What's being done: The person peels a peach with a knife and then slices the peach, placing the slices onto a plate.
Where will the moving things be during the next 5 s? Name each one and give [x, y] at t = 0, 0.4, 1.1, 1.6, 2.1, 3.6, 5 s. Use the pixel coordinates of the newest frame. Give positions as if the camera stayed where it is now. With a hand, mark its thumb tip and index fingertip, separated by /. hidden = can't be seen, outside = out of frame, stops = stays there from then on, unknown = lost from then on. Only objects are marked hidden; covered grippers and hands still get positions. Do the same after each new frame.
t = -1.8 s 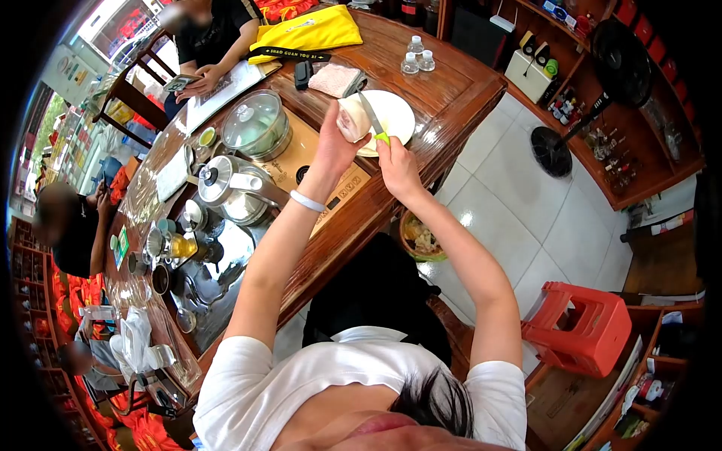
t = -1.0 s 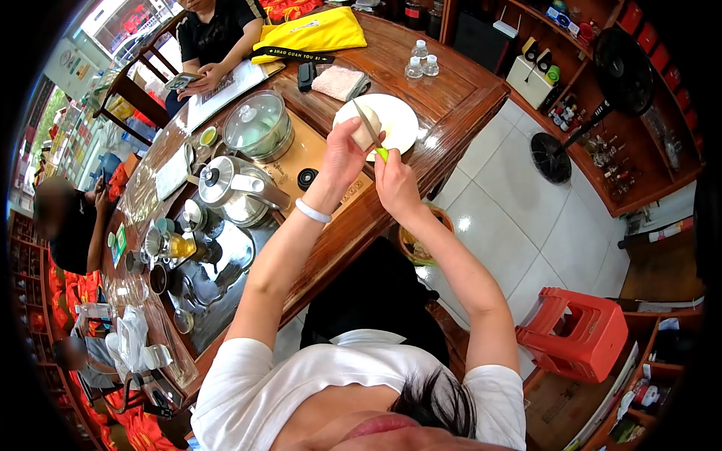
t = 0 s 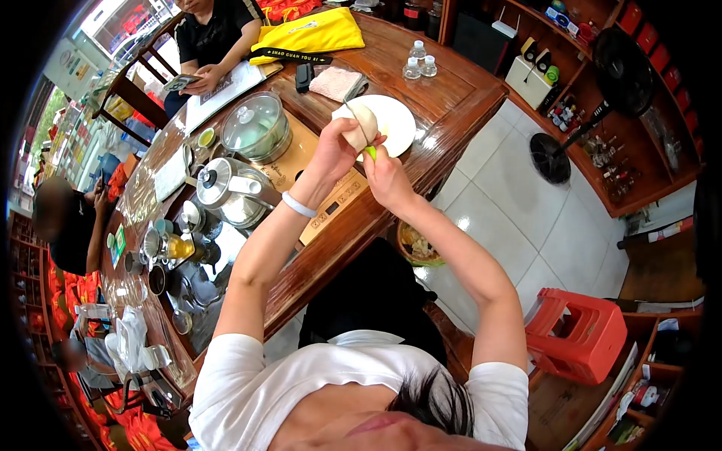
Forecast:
knife with green handle: [367, 140] [355, 151] [406, 132] [400, 133] [390, 129] [382, 148] [389, 120]
peeled peach: [359, 127] [352, 134] [359, 103] [356, 97] [363, 115] [364, 134] [371, 110]
left hand: [354, 120]/[370, 109] [342, 120]/[369, 116] [373, 106]/[351, 87] [360, 91]/[351, 82] [360, 111]/[362, 99] [372, 127]/[380, 117] [367, 100]/[379, 98]
right hand: [363, 155]/[374, 156] [353, 157]/[353, 175] [400, 142]/[402, 156] [397, 142]/[401, 159] [391, 148]/[390, 153] [383, 165]/[394, 167] [384, 130]/[390, 147]

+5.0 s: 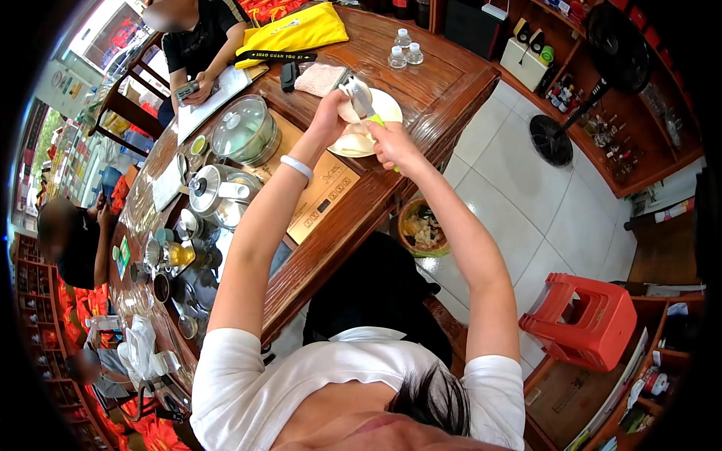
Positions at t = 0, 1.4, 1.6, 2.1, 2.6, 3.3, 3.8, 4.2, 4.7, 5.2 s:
knife with green handle: [370, 113] [363, 131] [361, 141] [346, 157] [340, 169] [337, 151] [363, 107] [373, 100] [376, 99] [387, 95]
peeled peach: [353, 104] [344, 120] [343, 130] [331, 145] [328, 156] [324, 141] [334, 103] [354, 93] [357, 92] [333, 95]
left hand: [347, 94]/[361, 90] [330, 109]/[358, 104] [336, 125]/[358, 112] [334, 147]/[349, 130] [327, 159]/[348, 143] [312, 137]/[348, 122] [333, 91]/[341, 89] [358, 83]/[357, 89] [369, 85]/[364, 94] [332, 72]/[340, 85]
right hand: [366, 123]/[374, 140] [363, 149]/[377, 154] [362, 161]/[375, 163] [349, 174]/[360, 175] [335, 182]/[340, 194] [332, 169]/[343, 183] [359, 118]/[371, 128] [373, 117]/[381, 122] [378, 115]/[380, 115] [379, 103]/[388, 119]

